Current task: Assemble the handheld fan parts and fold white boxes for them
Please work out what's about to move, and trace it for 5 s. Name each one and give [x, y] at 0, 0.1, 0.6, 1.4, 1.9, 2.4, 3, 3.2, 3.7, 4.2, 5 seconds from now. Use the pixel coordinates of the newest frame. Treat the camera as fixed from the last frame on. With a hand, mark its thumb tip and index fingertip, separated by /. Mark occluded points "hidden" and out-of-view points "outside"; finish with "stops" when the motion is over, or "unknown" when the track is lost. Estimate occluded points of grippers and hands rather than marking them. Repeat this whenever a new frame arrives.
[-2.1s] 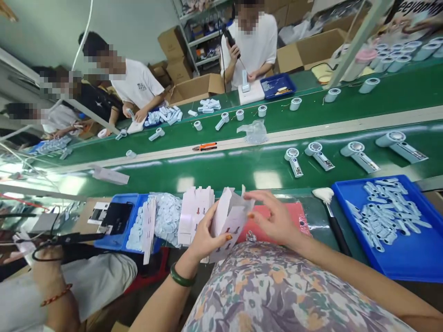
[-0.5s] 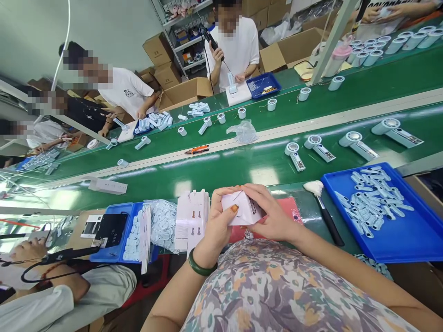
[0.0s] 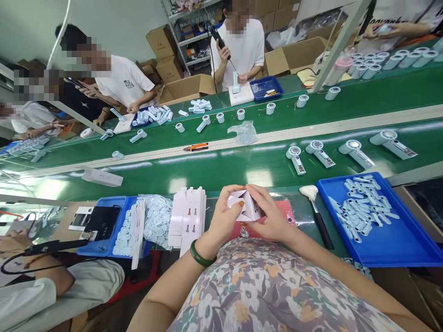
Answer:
white printed fan box: [244, 206] [243, 205] [244, 194] [277, 146] [291, 145] stops
white printed fan box: hidden hidden hidden [190, 214] [189, 221] [195, 251] [230, 232] [219, 220] [233, 210] [239, 210] [243, 207]
left hand: [243, 205]/[242, 190] [242, 206]/[243, 191] [245, 211]/[230, 176] [209, 210]/[192, 197] [199, 228]/[188, 211] [187, 225]/[189, 215] [230, 251]/[225, 216] [221, 227]/[214, 195] [233, 223]/[221, 189] [236, 220]/[232, 202] [237, 205]/[230, 192]
right hand: [242, 219]/[244, 187] [242, 219]/[244, 187] [249, 209]/[255, 178] [267, 161]/[285, 151] [223, 195]/[223, 193] [216, 229]/[213, 222] [239, 214]/[235, 207] [236, 208]/[232, 194] [240, 193]/[235, 177] [238, 197]/[231, 201] [236, 224]/[238, 185]

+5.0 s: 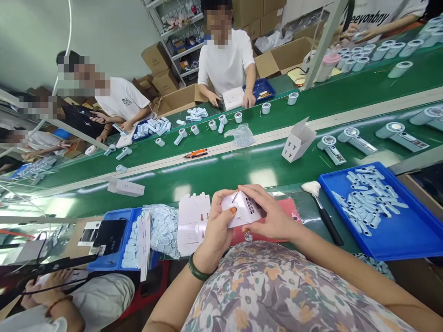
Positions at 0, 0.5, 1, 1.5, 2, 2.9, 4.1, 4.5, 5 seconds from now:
white printed fan box: [241, 208] [228, 207] [216, 193] [275, 157] [279, 143] [312, 138] stops
white printed fan box: hidden hidden hidden [196, 223] [196, 223] [193, 224] [237, 235] [230, 204] [238, 204]
left hand: [237, 207]/[230, 196] [243, 209]/[238, 189] [242, 207]/[217, 178] [258, 199]/[239, 179] [211, 223]/[196, 211] [212, 240]/[205, 218] [241, 258]/[233, 219] [238, 224]/[221, 191] [250, 224]/[226, 187]
right hand: [238, 227]/[237, 188] [241, 225]/[240, 187] [252, 212]/[249, 180] [271, 171]/[273, 166] [269, 161]/[285, 153] [200, 189]/[202, 187] [241, 217]/[238, 211] [243, 220]/[236, 207] [243, 202]/[241, 185]

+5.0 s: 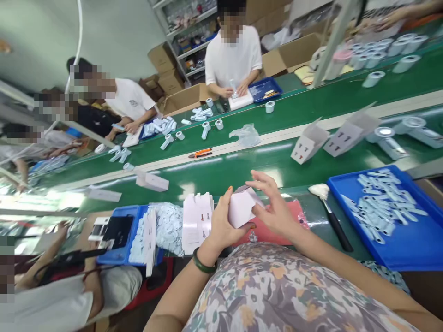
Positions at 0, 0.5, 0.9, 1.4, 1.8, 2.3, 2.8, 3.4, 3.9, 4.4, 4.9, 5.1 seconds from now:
white printed fan box: [244, 207] [237, 210] [237, 208] [241, 210] [243, 209] [243, 181] [284, 139] [297, 142] stops
white printed fan box: hidden hidden hidden hidden hidden [197, 222] [197, 222] [199, 228] [204, 249] [244, 239] [224, 214] [229, 211]
left hand: [255, 227]/[231, 189] [249, 229]/[230, 201] [245, 219]/[230, 198] [242, 208]/[237, 194] [244, 210]/[241, 192] [235, 195]/[222, 182] [231, 203]/[216, 190] [214, 240]/[203, 217] [200, 228]/[200, 216] [250, 269]/[240, 225] [235, 237]/[216, 197] [236, 229]/[217, 195]
right hand: [248, 204]/[246, 188] [240, 206]/[235, 203] [249, 199]/[244, 174] [245, 226]/[242, 191] [245, 227]/[243, 192] [256, 207]/[256, 193] [276, 154]/[289, 150] [220, 204]/[221, 205] [227, 234]/[222, 228] [247, 223]/[245, 219] [236, 221]/[230, 216] [240, 204]/[233, 185]

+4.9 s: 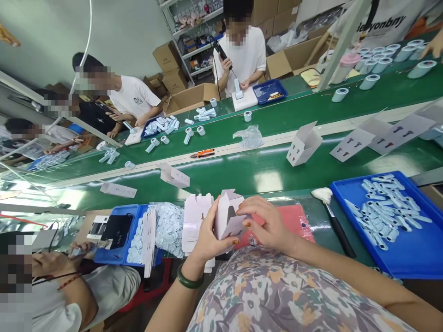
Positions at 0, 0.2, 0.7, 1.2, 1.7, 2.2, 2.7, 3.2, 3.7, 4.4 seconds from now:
white printed fan box: [229, 216] [233, 213] [232, 214] [240, 212] [247, 212] [245, 194] [262, 176] [291, 147] [298, 145] [298, 145]
white printed fan box: hidden hidden hidden hidden hidden hidden [199, 218] [199, 218] [198, 223] [223, 250]
left hand: [239, 240]/[219, 198] [239, 231]/[221, 196] [240, 228]/[231, 208] [231, 212]/[231, 204] [243, 212]/[242, 193] [237, 203]/[222, 183] [252, 183]/[246, 181] [217, 225]/[196, 213] [213, 247]/[207, 223] [238, 253]/[236, 225]
right hand: [240, 223]/[234, 217] [244, 205]/[238, 186] [238, 206]/[231, 205] [243, 227]/[239, 193] [250, 226]/[244, 195] [257, 212]/[258, 191] [266, 179]/[269, 177] [278, 160]/[294, 152] [216, 209]/[218, 210] [247, 242]/[246, 237]

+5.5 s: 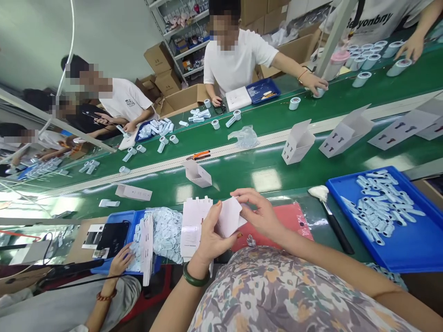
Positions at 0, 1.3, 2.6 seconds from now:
white printed fan box: [230, 217] [239, 213] [248, 188]
left hand: [237, 233]/[222, 204] [243, 211]/[240, 191] [229, 185]/[242, 170]
right hand: [237, 206]/[231, 203] [247, 226]/[245, 195] [266, 192]/[257, 167]

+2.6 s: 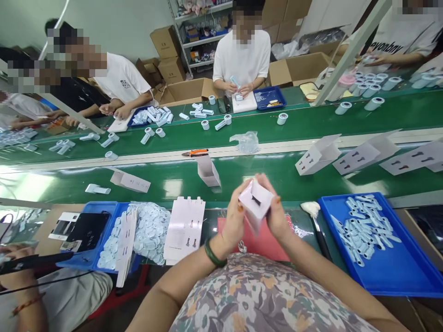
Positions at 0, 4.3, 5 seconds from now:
white printed fan box: [256, 203] [353, 156] [353, 156]
white printed fan box: [184, 231] [260, 216] [321, 149]
left hand: [232, 194]/[244, 177] [224, 213]/[215, 185] [229, 214]/[223, 202]

